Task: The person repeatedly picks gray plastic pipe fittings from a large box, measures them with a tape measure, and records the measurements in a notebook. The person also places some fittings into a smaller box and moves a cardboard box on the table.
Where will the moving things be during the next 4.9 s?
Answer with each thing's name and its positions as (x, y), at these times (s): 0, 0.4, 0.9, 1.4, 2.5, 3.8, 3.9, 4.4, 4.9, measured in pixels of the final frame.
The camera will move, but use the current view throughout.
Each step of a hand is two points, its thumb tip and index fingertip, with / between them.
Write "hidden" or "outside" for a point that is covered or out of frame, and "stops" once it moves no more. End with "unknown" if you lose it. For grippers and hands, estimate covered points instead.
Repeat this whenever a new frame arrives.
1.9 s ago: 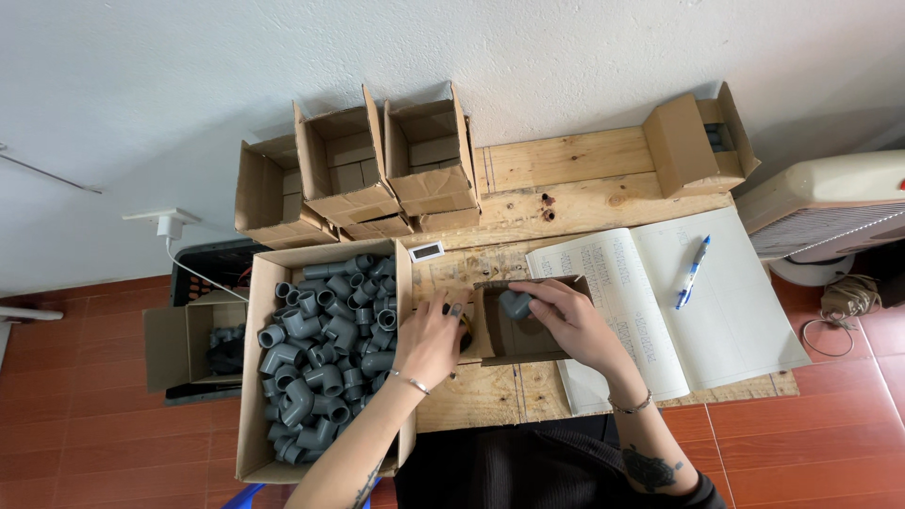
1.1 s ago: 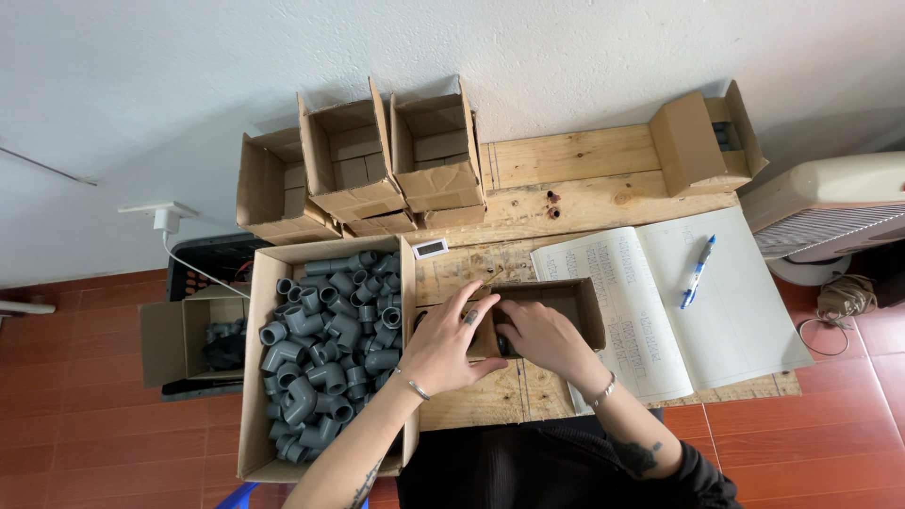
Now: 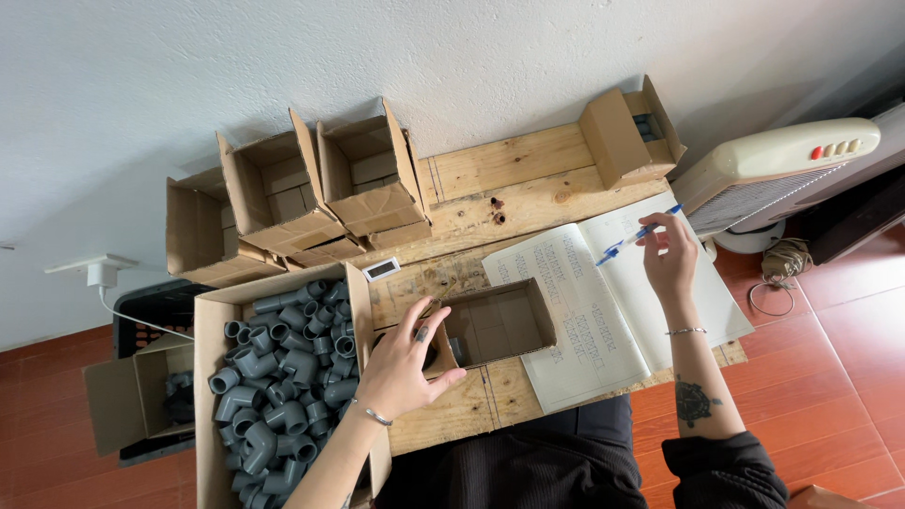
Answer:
blue and white pen: (639, 235) (679, 230) (675, 229) (655, 252) (639, 252) stops
yellow and black tape measure: (380, 344) (380, 344) (380, 344) (380, 344) (380, 344) (380, 344) (388, 345) (420, 349) (413, 332)
gray plastic elbow fitting: hidden hidden hidden hidden hidden (419, 342) (435, 353) (473, 298) (476, 293)
left hand: (461, 374)/(446, 312) (463, 370)/(448, 309) (464, 371)/(447, 309) (464, 372)/(448, 309) (465, 374)/(449, 310) (435, 359)/(419, 314) (455, 363)/(437, 311) (437, 377)/(424, 329) (424, 355)/(413, 310)
right hand: (650, 234)/(642, 218) (654, 223)/(646, 226) (650, 225)/(644, 228) (650, 234)/(645, 224) (489, 331)/(481, 298) (450, 355)/(434, 330) (447, 357)/(429, 338) (487, 301)/(460, 285) (479, 302)/(477, 277)

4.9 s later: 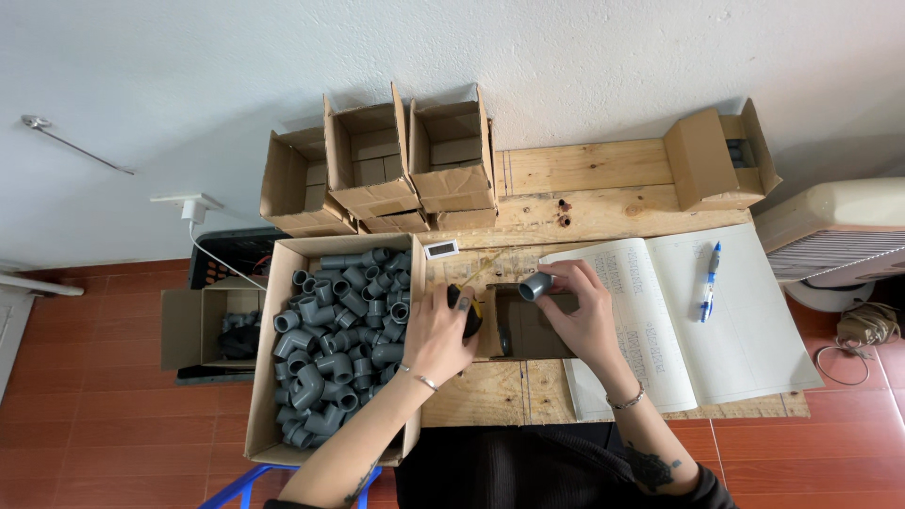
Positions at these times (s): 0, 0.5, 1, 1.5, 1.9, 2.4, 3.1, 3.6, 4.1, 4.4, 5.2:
yellow and black tape measure: (465, 312) (493, 334) (493, 344) stops
gray plastic elbow fitting: (536, 286) (544, 275) (547, 274) (547, 274) (546, 273) (546, 274) (554, 265) (553, 264) (553, 263) (552, 263) (560, 264)
left hand: (471, 336)/(468, 291) (504, 368)/(504, 301) (502, 375)/(507, 313) stops
right hand: (537, 295)/(540, 270) (538, 289)/(550, 258) (540, 285)/(550, 256) (540, 286)/(551, 256) (540, 285)/(550, 256) (540, 285)/(550, 256) (551, 272)/(547, 260) (550, 272)/(546, 259) (549, 272)/(545, 258) (549, 272)/(545, 259) (566, 265)/(555, 276)

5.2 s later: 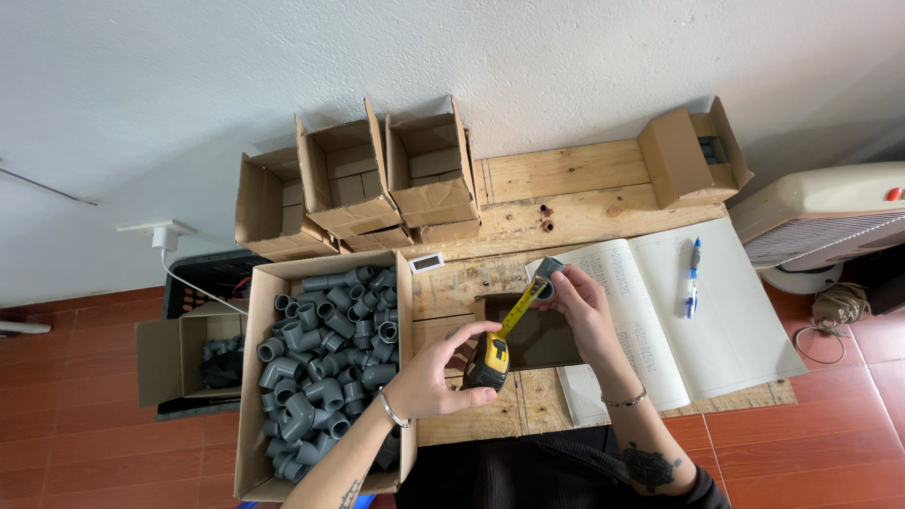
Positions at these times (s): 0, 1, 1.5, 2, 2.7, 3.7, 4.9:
gray plastic elbow fitting: (549, 274) (548, 274) (550, 272) (528, 287) (521, 284) (520, 285) (529, 278)
right hand: (555, 275)/(545, 286) (555, 275)/(544, 287) (558, 273)/(558, 291) (541, 286)/(532, 260) (542, 286)/(533, 262) (542, 286)/(533, 261) (529, 297)/(540, 281)

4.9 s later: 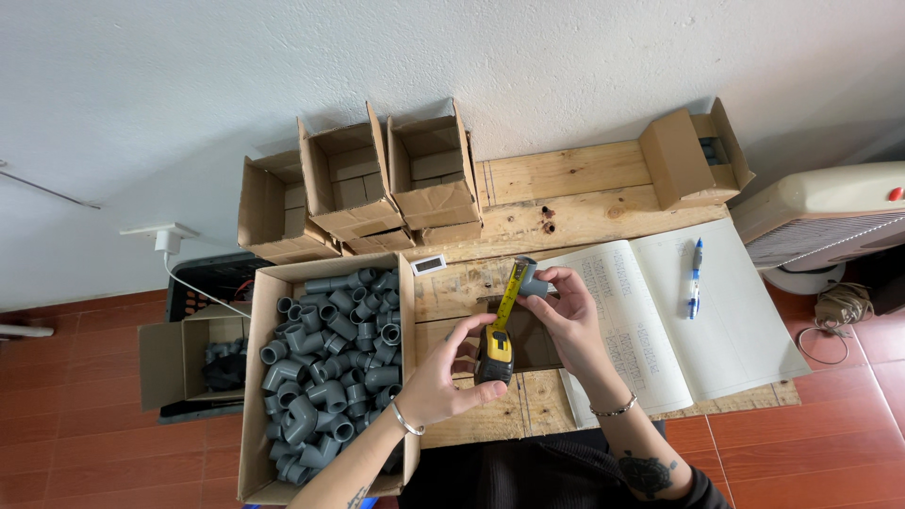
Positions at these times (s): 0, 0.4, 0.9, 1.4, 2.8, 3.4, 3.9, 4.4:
right hand: (531, 298)/(542, 283) (531, 299)/(542, 282) (532, 298)/(542, 282) (535, 297)/(538, 281) (561, 282)/(538, 269) (561, 282)/(537, 269) (572, 277)/(550, 276) (546, 295)/(543, 280)

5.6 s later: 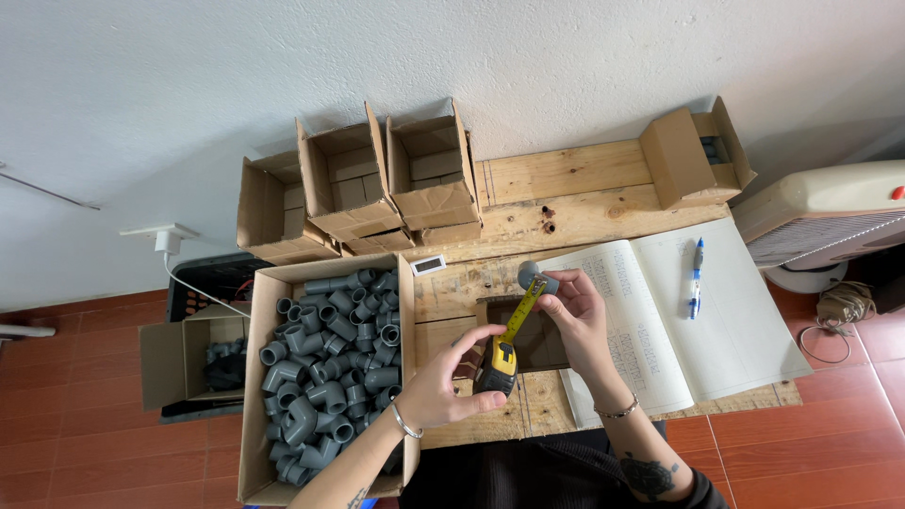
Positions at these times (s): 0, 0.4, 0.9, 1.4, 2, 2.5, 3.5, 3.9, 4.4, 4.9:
blue and white pen: (696, 277) (696, 277) (696, 277) (696, 277) (696, 277) (696, 277) (705, 279) (707, 260) (739, 258) (741, 259)
yellow and black tape measure: (496, 368) (496, 368) (493, 363) (457, 331) (463, 342) (445, 354) stops
gray plastic elbow fitting: (534, 277) (535, 277) (537, 280) (536, 291) (524, 310) (497, 315) (493, 326) stops
left hand: (506, 399)/(508, 332) (506, 399)/(508, 333) (499, 397)/(502, 327) (475, 352)/(463, 308) (467, 331)/(470, 302) (509, 378)/(495, 330) (510, 373)/(495, 323) stops
right hand: (542, 296)/(546, 283) (542, 296)/(546, 282) (549, 290)/(545, 281) (553, 295)/(543, 284) (528, 334)/(544, 320) (498, 328)/(509, 332) (698, 264)/(702, 238) (715, 264)/(722, 250) (708, 253)/(703, 255) (712, 254)/(706, 257)

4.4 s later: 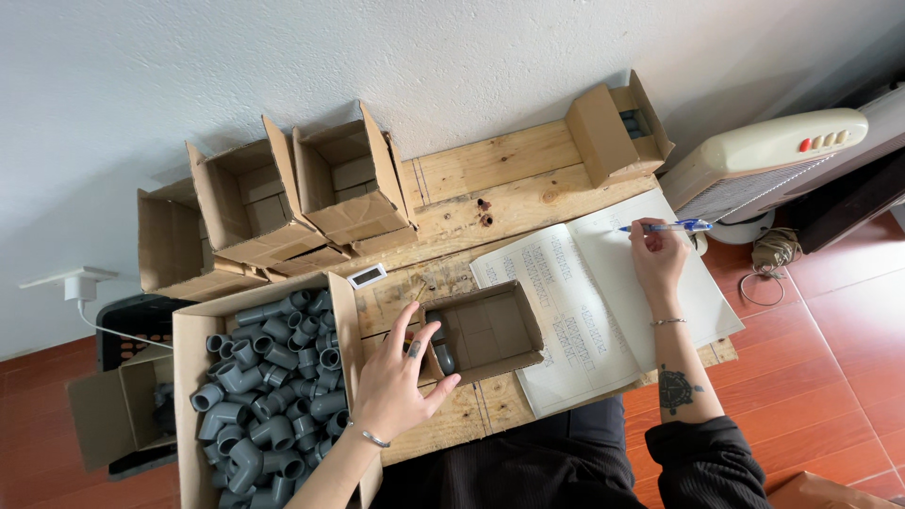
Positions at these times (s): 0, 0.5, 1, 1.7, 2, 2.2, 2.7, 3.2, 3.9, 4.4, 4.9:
blue and white pen: (665, 228) (667, 228) (631, 262) stops
yellow and black tape measure: (379, 375) (379, 375) (379, 375) (379, 375) (379, 375) (379, 375) (379, 375) (395, 367) (410, 360) (396, 335) (427, 379)
gray plastic elbow fitting: hidden hidden hidden hidden hidden hidden (212, 354) (414, 349) (473, 294) (471, 294) (471, 287)
left hand: (457, 375)/(437, 325) (457, 375)/(436, 326) (457, 378)/(436, 327) (456, 382)/(436, 329) (448, 378)/(434, 328) (403, 351)/(399, 316) (243, 372)/(228, 373) (413, 358)/(411, 364) (426, 380)/(408, 327) (418, 356)/(397, 300) (438, 409)/(439, 332)
right hand: (638, 224)/(635, 227) (643, 224)/(638, 228) (642, 248)/(626, 234) (654, 256)/(632, 241) (573, 267)/(550, 258) (508, 291)/(488, 288) (481, 302)/(464, 306) (424, 359)/(405, 330) (472, 309)/(471, 276) (470, 306)/(471, 276) (468, 300)/(471, 274)

